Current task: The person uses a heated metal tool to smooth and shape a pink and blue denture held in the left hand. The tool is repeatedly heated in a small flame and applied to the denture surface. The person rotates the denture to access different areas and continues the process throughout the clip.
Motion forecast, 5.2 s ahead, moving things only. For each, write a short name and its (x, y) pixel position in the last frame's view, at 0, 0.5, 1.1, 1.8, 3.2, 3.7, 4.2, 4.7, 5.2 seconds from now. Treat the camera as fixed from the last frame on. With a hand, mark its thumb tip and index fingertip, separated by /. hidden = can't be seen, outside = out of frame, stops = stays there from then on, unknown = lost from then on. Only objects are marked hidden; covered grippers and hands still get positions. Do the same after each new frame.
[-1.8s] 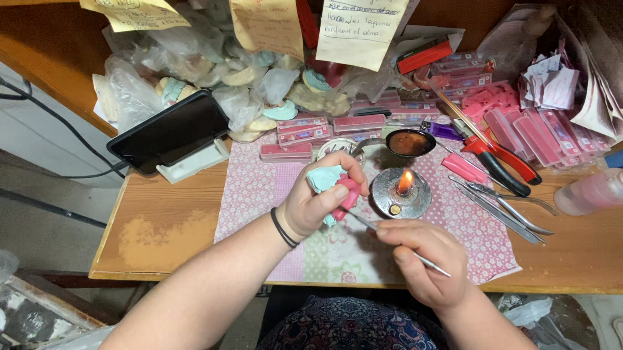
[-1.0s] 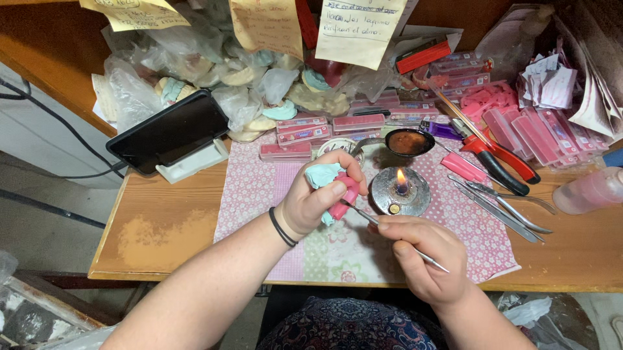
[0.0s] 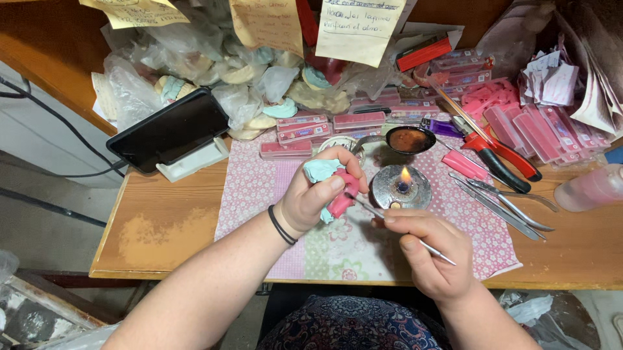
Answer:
slim metal wax tool: (400, 228) (400, 229) (391, 234) (462, 200) (464, 202) (409, 228) (396, 236) stops
right hand: (407, 239)/(389, 224) (407, 239)/(390, 223) (398, 246)/(381, 228) (471, 193)/(454, 191) (474, 198)/(457, 197) (414, 233)/(395, 222) (402, 241)/(383, 230) stops

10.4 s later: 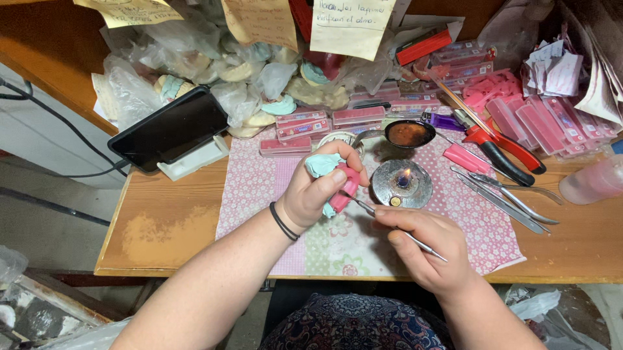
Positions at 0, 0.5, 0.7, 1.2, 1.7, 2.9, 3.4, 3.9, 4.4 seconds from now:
pink wax denture on blue cast: (335, 181) (335, 181) (333, 180) (331, 176) (328, 177) (310, 188) (301, 235) (310, 205) (309, 204)
slim metal wax tool: (393, 226) (400, 218) (407, 220) (487, 168) (504, 182) (438, 250) (340, 195) (366, 173) (367, 180)
left hand: (346, 175)/(359, 169) (345, 174)/(358, 168) (344, 172)/(357, 168) (334, 158)/(349, 159) (331, 160)/(345, 158) (295, 154)/(334, 180) (304, 200)/(327, 254) (302, 245)/(308, 187) (317, 236)/(301, 178)
right hand: (394, 237)/(381, 218) (401, 230)/(390, 211) (408, 232)/(396, 210) (475, 166)/(461, 152) (489, 172)/(474, 165) (410, 251)/(412, 239) (319, 225)/(331, 204) (332, 195)/(353, 177) (333, 205)/(354, 188)

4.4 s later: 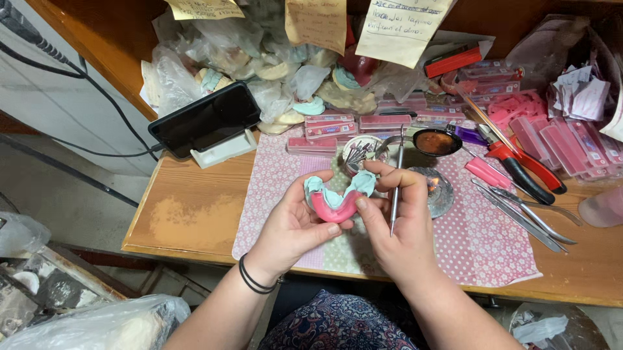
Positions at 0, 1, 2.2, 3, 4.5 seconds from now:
pink wax denture on blue cast: (337, 199) (333, 192) (332, 191) (349, 179) (353, 184)
slim metal wax tool: (397, 180) (378, 246) (448, 226) (477, 213) (483, 220)
left hand: (341, 231)/(329, 174) (336, 218)/(320, 186) (335, 216)/(316, 169) (344, 194)/(332, 160) (349, 207)/(336, 172)
right hand: (361, 201)/(383, 186) (376, 254)/(364, 234) (445, 220)/(431, 213) (482, 210)/(468, 203) (485, 217)/(475, 212)

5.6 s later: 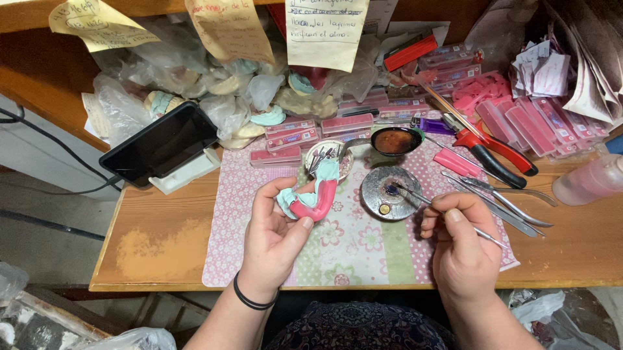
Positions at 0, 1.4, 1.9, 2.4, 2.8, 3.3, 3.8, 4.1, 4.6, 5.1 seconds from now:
slim metal wax tool: (449, 215) (449, 214) (412, 248) (359, 257) (364, 256) (370, 252) (363, 257) (359, 261) (361, 258) (368, 252)
left hand: (309, 219)/(293, 185) (309, 221)/(295, 186) (312, 224)/(298, 191) (313, 225)/(299, 194) (314, 225)/(300, 194) (315, 225)/(303, 194) (314, 225)/(300, 196) (315, 225)/(301, 196) (314, 224)/(300, 195) (314, 223)/(300, 180)
right hand: (449, 211)/(440, 206) (449, 211)/(438, 206) (413, 244)/(393, 239) (362, 274)/(347, 245) (365, 267)/(349, 245) (371, 260)/(353, 241) (366, 273)/(350, 245) (362, 279)/(345, 246) (362, 270)/(346, 245) (371, 261)/(351, 240)

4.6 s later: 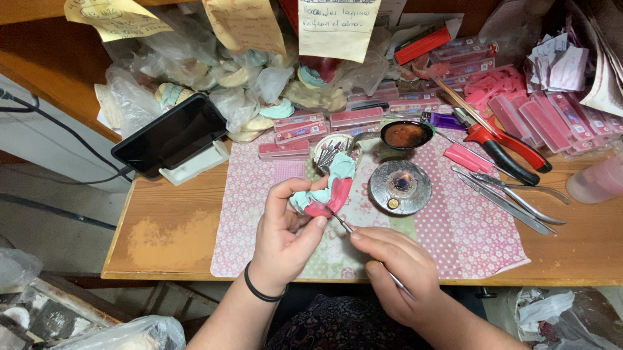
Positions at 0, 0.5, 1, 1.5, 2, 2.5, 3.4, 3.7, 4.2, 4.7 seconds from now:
slim metal wax tool: (370, 253) (377, 247) (375, 251) (374, 248) (380, 241) (384, 237) (455, 205) stops
left hand: (323, 218)/(309, 189) (323, 218)/(309, 174) stops
right hand: (371, 265)/(355, 240) (380, 256)/(360, 235) (376, 259)/(359, 238) (374, 256)/(356, 238) (378, 248)/(362, 231) (384, 243)/(367, 225) (457, 202)/(440, 192) stops

